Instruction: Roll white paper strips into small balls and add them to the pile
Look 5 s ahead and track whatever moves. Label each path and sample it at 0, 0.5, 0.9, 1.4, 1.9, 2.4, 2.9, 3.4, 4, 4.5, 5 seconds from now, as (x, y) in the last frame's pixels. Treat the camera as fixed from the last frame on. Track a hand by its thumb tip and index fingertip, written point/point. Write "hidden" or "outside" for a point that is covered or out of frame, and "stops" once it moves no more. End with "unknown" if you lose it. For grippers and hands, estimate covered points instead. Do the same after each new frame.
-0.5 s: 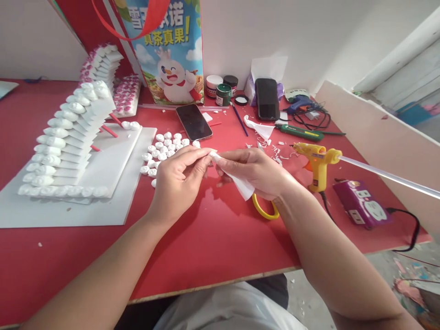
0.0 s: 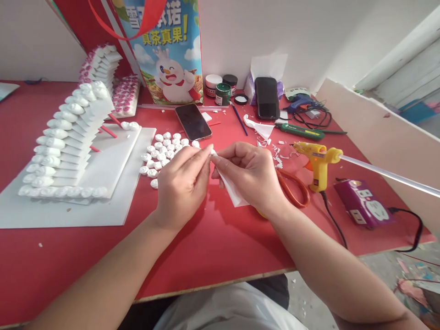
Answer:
white tissue paper strip: (228, 182) (231, 181) (232, 172) (225, 161) (227, 174) (220, 167) (230, 172) (220, 160) (219, 153) (215, 155) (222, 163)
left hand: (207, 159)/(219, 151) (213, 159)/(226, 155) (210, 156)/(218, 154) (210, 156)/(217, 155) (212, 159)/(224, 149) (216, 160)/(222, 156) (211, 157)/(221, 155) (210, 158)/(219, 158) (213, 162)/(226, 147) (217, 160)/(227, 153) (213, 157)/(218, 153)
right hand: (207, 154)/(217, 166) (213, 157)/(218, 166) (222, 140)/(211, 159) (210, 158)/(215, 162) (213, 153)/(219, 166) (215, 160)/(217, 169) (230, 133)/(216, 163) (211, 159)/(222, 177) (221, 155)/(219, 173) (218, 156)/(217, 172) (214, 155)/(208, 164)

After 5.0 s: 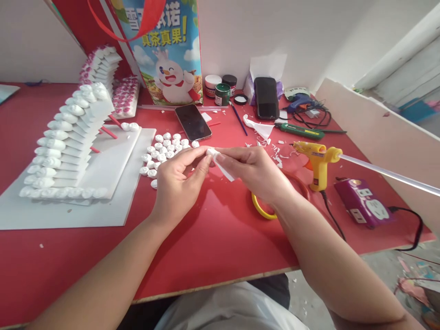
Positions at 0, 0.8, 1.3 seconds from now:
right hand: (214, 155)/(207, 164) (220, 157)/(217, 171) (225, 136)/(214, 168)

